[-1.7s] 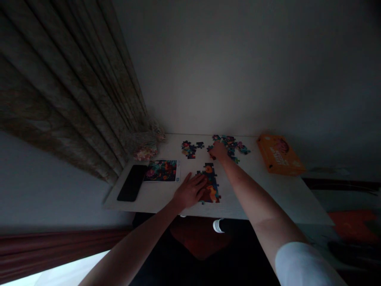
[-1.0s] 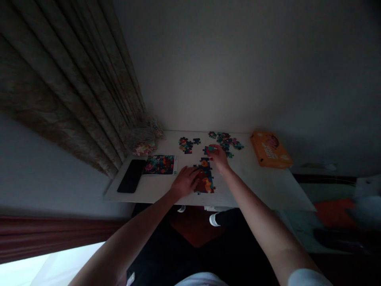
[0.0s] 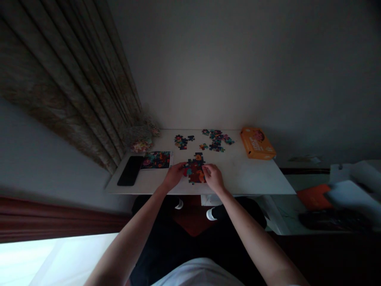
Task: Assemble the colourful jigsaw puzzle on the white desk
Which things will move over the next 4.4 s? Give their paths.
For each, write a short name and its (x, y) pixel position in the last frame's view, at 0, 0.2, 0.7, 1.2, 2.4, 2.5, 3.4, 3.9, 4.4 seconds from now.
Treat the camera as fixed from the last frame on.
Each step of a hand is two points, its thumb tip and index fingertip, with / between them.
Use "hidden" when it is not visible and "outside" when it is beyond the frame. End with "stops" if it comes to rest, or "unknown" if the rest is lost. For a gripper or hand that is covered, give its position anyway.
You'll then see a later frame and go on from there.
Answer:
teal and red jigsaw piece: (187, 171) (184, 175) (185, 175) (186, 177) hidden hidden hidden (187, 178) (187, 178)
left hand: (186, 169)/(189, 165) (183, 173)/(186, 168) (183, 173)/(186, 175) (184, 174)/(187, 174) (188, 187)/(192, 181) (188, 186)/(192, 182) (186, 181)/(189, 180) (184, 178)/(186, 180) (183, 178)/(185, 179)
right hand: (202, 167)/(200, 168) (199, 171)/(197, 167) (197, 172)/(195, 167) (197, 172)/(195, 167) (197, 172)/(195, 167) (197, 172)/(195, 167) (205, 149)/(207, 146) (213, 152)/(214, 147) (213, 150)/(215, 150)

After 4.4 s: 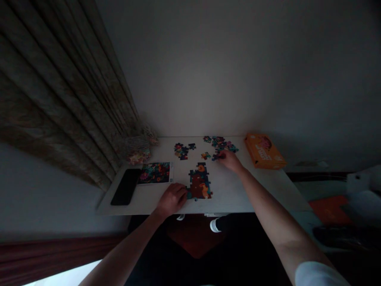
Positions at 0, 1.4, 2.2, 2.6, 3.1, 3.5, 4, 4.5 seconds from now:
dark blue patterned jigsaw piece: (217, 156) (211, 174) (212, 180) (212, 180) (211, 180) hidden hidden hidden
left hand: (184, 194)/(187, 195) (205, 189)/(207, 182) (205, 190)/(209, 184) (207, 191)/(211, 185) (195, 189)/(198, 182) (189, 189)/(190, 182) (184, 185)/(185, 184) (181, 182)/(183, 180)
right hand: (217, 160)/(219, 159) (213, 173)/(211, 172) (211, 178)/(212, 179) (211, 178)/(212, 179) (211, 177)/(212, 178) (205, 172)/(205, 172) (184, 160)/(181, 153) (187, 160)/(185, 158)

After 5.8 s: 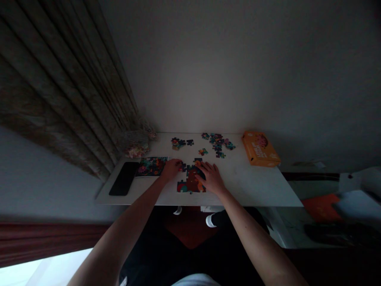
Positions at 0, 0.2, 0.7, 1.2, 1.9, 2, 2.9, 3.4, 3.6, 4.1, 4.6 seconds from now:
red flower jigsaw piece: (175, 141) (175, 141) (175, 141) (175, 141) (175, 141) (175, 141) (174, 138) (180, 157) (179, 170) (186, 174) (185, 172)
left hand: (181, 164)/(183, 164) (182, 165)/(185, 164) (181, 173)/(187, 170) (184, 177)/(187, 171) (185, 177)/(187, 173) (186, 177)/(187, 174) (178, 139)/(175, 136) (180, 157)/(177, 151) (182, 171)/(179, 163) (186, 177)/(184, 169) (183, 183)/(184, 175)
right hand: (196, 175)/(196, 166) (196, 175)/(195, 166) (196, 175)/(195, 166) (196, 175)/(196, 166) (195, 177)/(195, 168) (194, 178)/(195, 169) (196, 174)/(198, 165) (199, 171)/(200, 165) (197, 175)/(196, 170) (188, 177)/(185, 175) (188, 170)/(185, 169)

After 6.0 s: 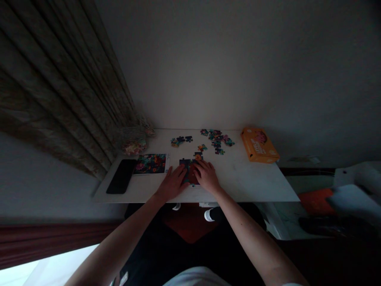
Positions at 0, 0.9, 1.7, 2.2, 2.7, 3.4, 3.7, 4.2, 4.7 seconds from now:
orange and green jigsaw piece: (202, 148) (202, 148) (202, 148) (204, 148) (205, 148) (203, 182) (201, 183) stops
left hand: (188, 182)/(188, 170) (187, 183)/(188, 172) (191, 184)/(193, 172) (191, 185)/(193, 172) (191, 184)/(193, 172) (190, 182)/(193, 172) (189, 182)/(193, 175) (189, 182)/(193, 175) (186, 168)/(188, 168)
right hand: (195, 170)/(192, 165) (193, 172)/(192, 165) (203, 150)/(200, 143) (202, 151)/(202, 145) (202, 150)/(204, 149) (203, 181)/(201, 177) (203, 183)/(201, 178) (201, 188)/(195, 182) (202, 183)/(199, 177)

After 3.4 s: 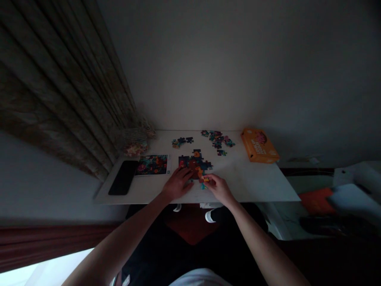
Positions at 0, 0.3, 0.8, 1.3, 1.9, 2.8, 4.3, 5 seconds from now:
yellow and green jigsaw piece: (176, 145) (176, 145) (176, 145) (176, 145) (171, 144) (164, 144) stops
left hand: (191, 183)/(194, 173) (191, 183)/(194, 175) (190, 183)/(195, 176) (188, 169)/(190, 169) (178, 147)/(175, 142) (179, 145)/(177, 141) (177, 155)/(177, 153) (173, 153)/(174, 149)
right hand: (204, 182)/(203, 178) (204, 183)/(202, 178) (202, 189)/(196, 183) (203, 184)/(200, 178) (210, 172)/(208, 170) (209, 172)/(208, 170) (185, 145)/(181, 137) (185, 144)/(185, 140)

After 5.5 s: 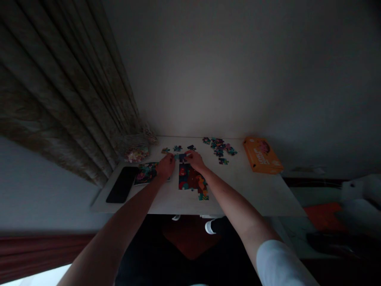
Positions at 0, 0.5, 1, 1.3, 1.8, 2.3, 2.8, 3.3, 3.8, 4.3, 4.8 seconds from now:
dark blue jigsaw edge piece: (191, 148) (191, 148) (191, 148) (191, 148) (191, 148) (192, 147) (195, 154) (195, 160) (195, 161) (195, 161) hidden
right hand: (186, 158)/(184, 155) (185, 160)/(185, 157) (192, 164)/(189, 162) (197, 176)/(195, 168) (201, 163)/(198, 159) (193, 151)/(189, 145) (195, 155)/(193, 152) (195, 161)/(192, 159) (207, 162)/(204, 160) (223, 168)/(223, 161) (225, 165)/(227, 162)

